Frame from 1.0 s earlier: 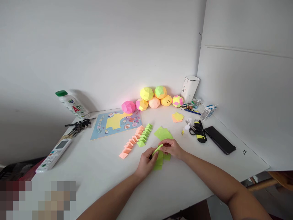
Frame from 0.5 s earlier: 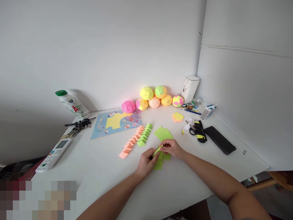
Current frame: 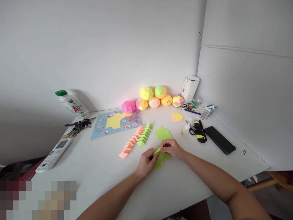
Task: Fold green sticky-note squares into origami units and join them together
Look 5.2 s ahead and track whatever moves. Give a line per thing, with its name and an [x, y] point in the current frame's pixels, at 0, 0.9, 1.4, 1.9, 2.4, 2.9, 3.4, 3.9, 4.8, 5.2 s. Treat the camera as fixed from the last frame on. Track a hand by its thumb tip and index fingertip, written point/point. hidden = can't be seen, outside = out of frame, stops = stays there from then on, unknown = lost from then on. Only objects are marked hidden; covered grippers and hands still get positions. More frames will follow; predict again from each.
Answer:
left hand: [159, 153]/[161, 155] [159, 153]/[160, 156] [159, 153]/[160, 156] [159, 153]/[160, 156] [159, 153]/[161, 156] [159, 153]/[160, 156] [157, 152]/[158, 151] [158, 152]/[158, 153] [157, 152]/[157, 155] [154, 151]/[154, 155]
right hand: [160, 150]/[161, 148] [161, 147]/[162, 147] [161, 145]/[162, 146] [162, 144]/[162, 146] [161, 145]/[162, 147] [162, 143]/[160, 146] [160, 148]/[160, 149] [160, 149]/[159, 150] [159, 150]/[160, 152] [161, 144]/[163, 147]

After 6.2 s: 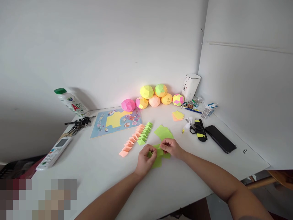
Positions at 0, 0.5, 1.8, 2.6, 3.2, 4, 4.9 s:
left hand: [156, 151]/[156, 154] [156, 149]/[156, 151] [154, 149]/[156, 150] [158, 152]/[156, 146] [157, 150]/[155, 154] [159, 153]/[156, 146] [159, 153]/[160, 144]
right hand: [160, 146]/[162, 148] [161, 144]/[162, 146] [164, 141]/[162, 146] [160, 152]/[163, 152] [162, 145]/[166, 146] [160, 149]/[164, 150] [160, 150]/[163, 150]

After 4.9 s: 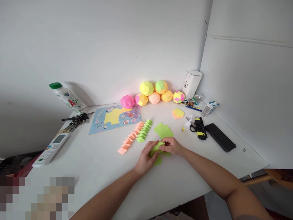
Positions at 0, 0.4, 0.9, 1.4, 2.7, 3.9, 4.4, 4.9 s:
left hand: [158, 151]/[160, 141] [157, 150]/[157, 140] [157, 149]/[160, 148] [157, 150]/[160, 148] [158, 151]/[161, 149] [158, 149]/[159, 152] [158, 149]/[158, 152] [157, 147]/[157, 148]
right hand: [160, 148]/[163, 148] [159, 147]/[163, 147] [161, 146]/[163, 143] [161, 145]/[161, 142] [161, 144]/[161, 144] [161, 145]/[162, 145] [164, 139]/[161, 142] [161, 144]/[162, 145]

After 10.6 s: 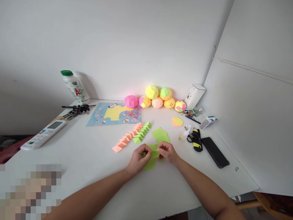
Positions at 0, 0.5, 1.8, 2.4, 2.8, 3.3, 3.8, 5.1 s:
left hand: [151, 152]/[149, 155] [151, 151]/[150, 154] [152, 149]/[151, 153] [153, 150]/[152, 152] [153, 150]/[153, 150] [154, 153]/[153, 149] [156, 155]/[155, 152] [152, 153]/[154, 146]

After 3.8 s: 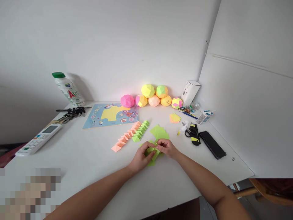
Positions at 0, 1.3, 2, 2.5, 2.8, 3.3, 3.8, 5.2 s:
left hand: [155, 151]/[154, 148] [151, 150]/[153, 142] [151, 150]/[153, 144] [152, 150]/[154, 147] [153, 151]/[154, 149] [153, 150]/[154, 151] [153, 150]/[153, 154] [153, 151]/[153, 150]

